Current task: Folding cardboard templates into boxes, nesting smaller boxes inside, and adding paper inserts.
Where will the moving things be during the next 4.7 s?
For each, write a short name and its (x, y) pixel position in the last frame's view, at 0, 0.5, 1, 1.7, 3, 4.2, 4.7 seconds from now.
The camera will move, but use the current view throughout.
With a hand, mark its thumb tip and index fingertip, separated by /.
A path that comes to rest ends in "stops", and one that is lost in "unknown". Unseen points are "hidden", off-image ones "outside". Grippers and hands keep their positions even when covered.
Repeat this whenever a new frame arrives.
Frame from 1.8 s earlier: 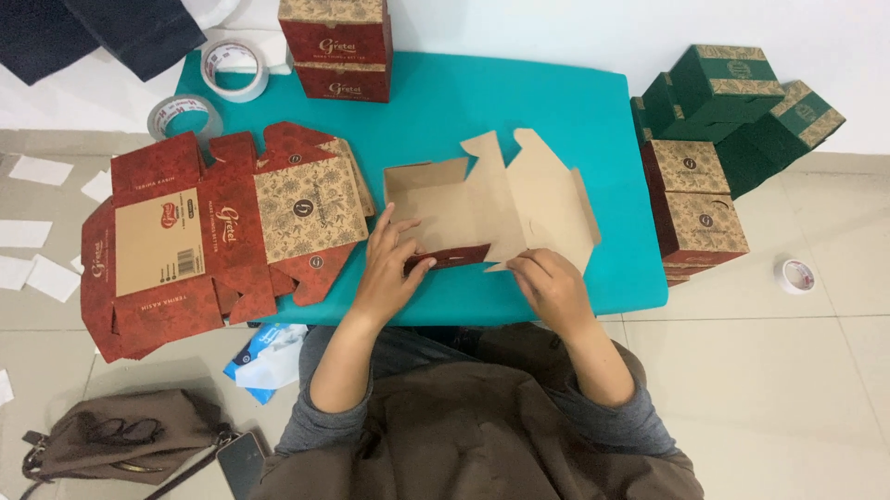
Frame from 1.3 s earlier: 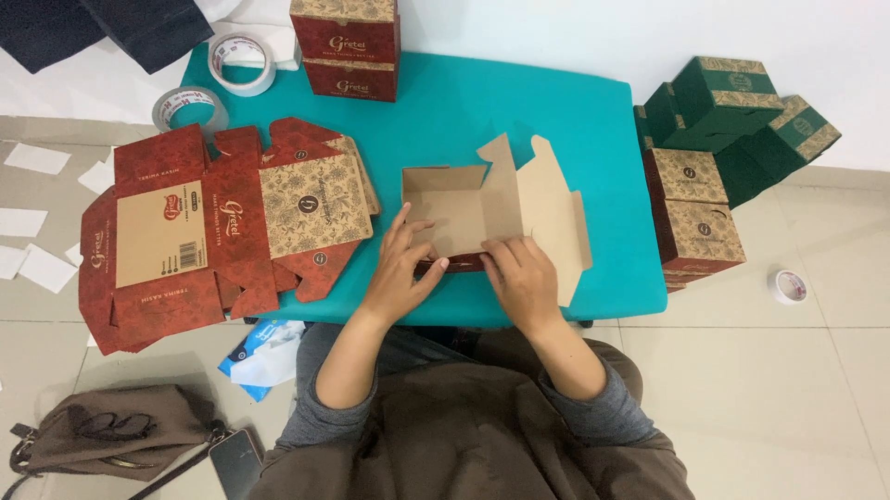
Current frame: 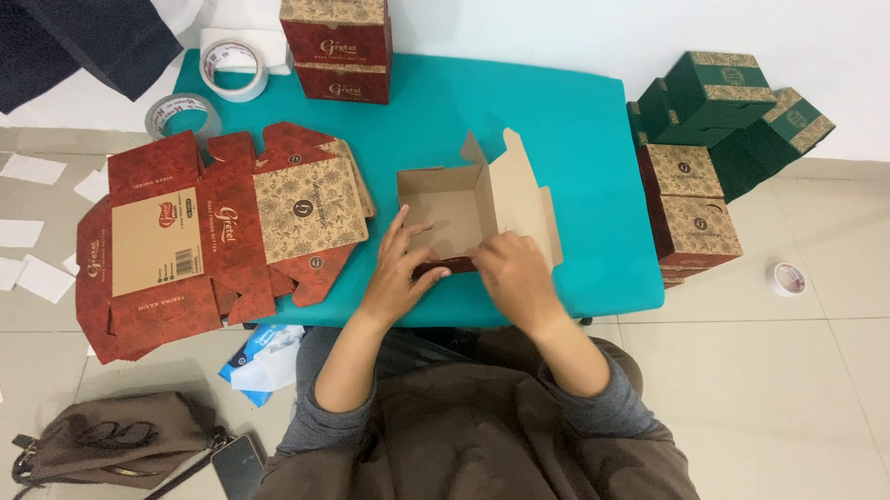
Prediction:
red and tan patterned cardboard box: (470, 217) (482, 222) (471, 228) (464, 221) (448, 225) (438, 225) (440, 222)
left hand: (450, 266)/(436, 265) (429, 249)/(420, 247) (426, 287)/(387, 232) (371, 244)/(375, 243) (441, 303)/(391, 244) (435, 295)/(440, 288) (442, 265)/(434, 263)
right hand: (475, 256)/(472, 257) (561, 251)/(562, 223) (554, 285)/(552, 281) (539, 245)/(548, 194) (456, 309)/(442, 289) (486, 270)/(485, 271) (489, 272)/(487, 272)

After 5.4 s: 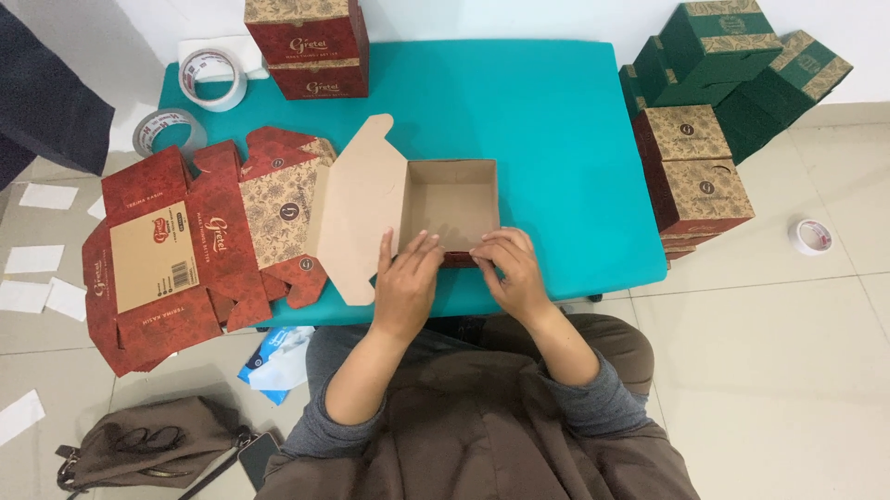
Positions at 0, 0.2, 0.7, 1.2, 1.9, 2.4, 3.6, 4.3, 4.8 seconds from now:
red and tan patterned cardboard box: (417, 208) (417, 207) (433, 203) (447, 201) (485, 203) (489, 200) (497, 204) (515, 190) (483, 189)
left hand: (438, 257)/(443, 250) (445, 255)/(448, 250) (413, 313)/(434, 298) (398, 277)/(404, 265) (446, 255)/(448, 239) (447, 264)/(436, 257) (431, 266)/(440, 242) (491, 258)/(483, 252) (476, 261)/(474, 257)
right hand: (474, 253)/(469, 252) (473, 253)/(468, 254) (509, 236)/(504, 232) (443, 278)/(434, 259) (464, 261)/(466, 249) (459, 254)/(463, 254) (527, 228)/(520, 236) (498, 270)/(500, 264) (547, 247)/(535, 254)

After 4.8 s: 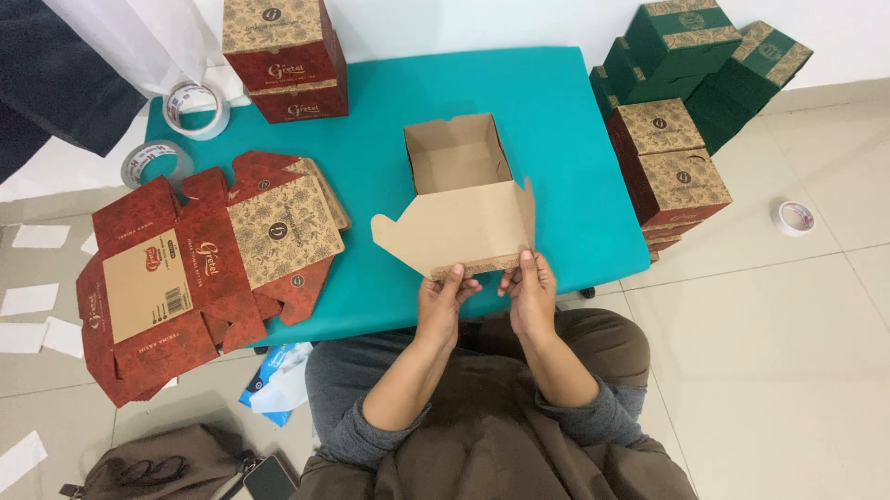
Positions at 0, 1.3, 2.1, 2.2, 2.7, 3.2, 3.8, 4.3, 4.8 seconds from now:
red and tan patterned cardboard box: (462, 197) (471, 209) (445, 225) (443, 230) (438, 231) (438, 229) (429, 223) (420, 231) (412, 205)
left hand: (460, 268)/(459, 264) (451, 289)/(441, 277) (480, 272)/(478, 273) (479, 265)/(486, 277) (475, 260)/(493, 282) (469, 258)/(491, 284) (398, 317)/(410, 298) (376, 296)/(380, 290) (254, 188)/(256, 171)
right hand: (527, 249)/(516, 257) (528, 250)/(524, 243) (516, 247)/(513, 239) (513, 244)/(510, 243) (493, 263)/(495, 270) (496, 261)/(497, 265) (542, 223)/(528, 205) (521, 209)/(512, 224) (518, 169)/(499, 174)

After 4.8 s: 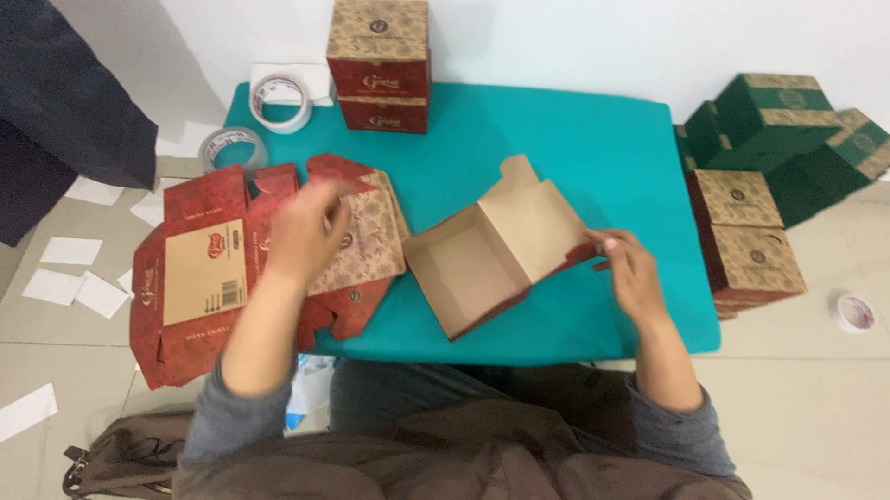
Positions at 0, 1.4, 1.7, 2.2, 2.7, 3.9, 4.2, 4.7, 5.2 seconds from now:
red and tan patterned cardboard box: (494, 250) (503, 229) (504, 230) (510, 230) (514, 231) (540, 300) stops
white folded tissue sheet: (303, 79) (309, 48) (302, 40) outside (361, 192) (516, 383) (539, 408) (554, 336) (527, 333)
left hand: (346, 208)/(352, 191) (307, 68)/(306, 69) (297, 63)/(298, 62) (224, 6)/outside (325, 137)/(332, 120) (501, 330)/(496, 303) (544, 383)/(541, 328) (498, 321)/(487, 286) (487, 306)/(511, 300)
right hand: (612, 234)/(586, 232) (637, 213)/(605, 210) (636, 212)/(603, 209) (636, 216)/(603, 208) (588, 239)/(589, 231) (563, 374)/(565, 342) (558, 371)/(574, 317) (604, 327)/(598, 324) (556, 322)/(555, 316)

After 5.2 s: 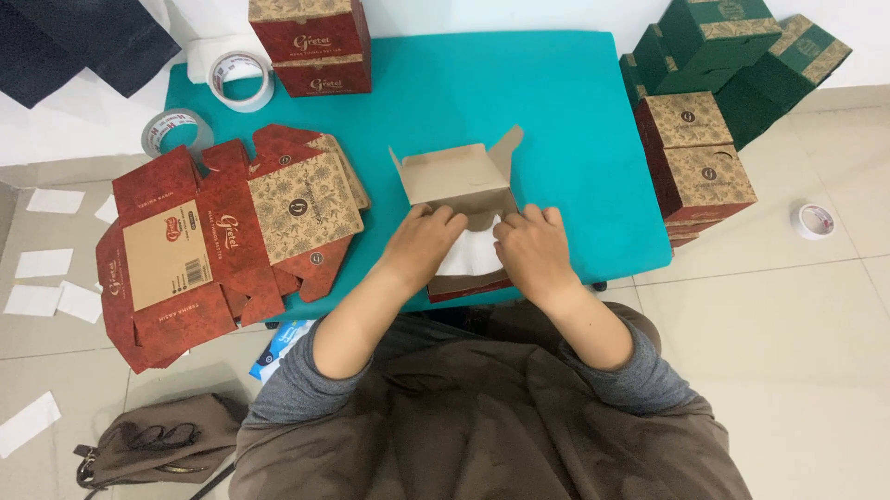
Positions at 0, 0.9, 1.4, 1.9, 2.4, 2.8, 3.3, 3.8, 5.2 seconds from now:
red and tan patterned cardboard box: (462, 215) (460, 212) (461, 215) (461, 216) (466, 224) (465, 194) (468, 226) (469, 223) (472, 219)
left hand: (437, 237)/(457, 227) (453, 265)/(442, 266) (454, 266)/(431, 267) (448, 260)/(434, 256) (378, 201)/(365, 186) (380, 173)/(384, 146) (403, 208)/(402, 165) (425, 211)/(414, 168) (435, 249)/(415, 204)
right hand: (500, 240)/(499, 235) (469, 259)/(473, 251) (465, 271)/(490, 263) (464, 266)/(491, 271) (541, 183)/(535, 164) (545, 174)/(539, 150) (546, 213)/(519, 163) (539, 207)/(518, 161) (507, 264)/(531, 182)

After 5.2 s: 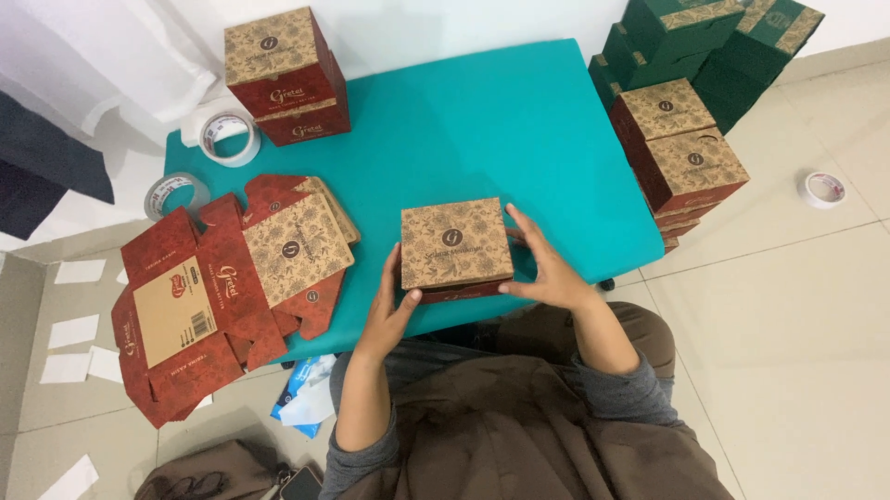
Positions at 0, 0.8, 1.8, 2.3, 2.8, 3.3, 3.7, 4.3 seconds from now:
left hand: (421, 285)/(399, 243) (423, 289)/(402, 251) (403, 268)/(388, 232) (390, 261)/(381, 231) (389, 268)/(386, 238) (400, 275)/(387, 239) (402, 276)/(390, 239) (410, 278)/(392, 234)
right hand: (496, 290)/(509, 207) (511, 229)/(511, 195) (514, 250)/(498, 223) (502, 261)/(487, 246) (494, 272)/(481, 247) (468, 292)/(488, 234) (473, 290)/(491, 234) (482, 279)/(494, 229)

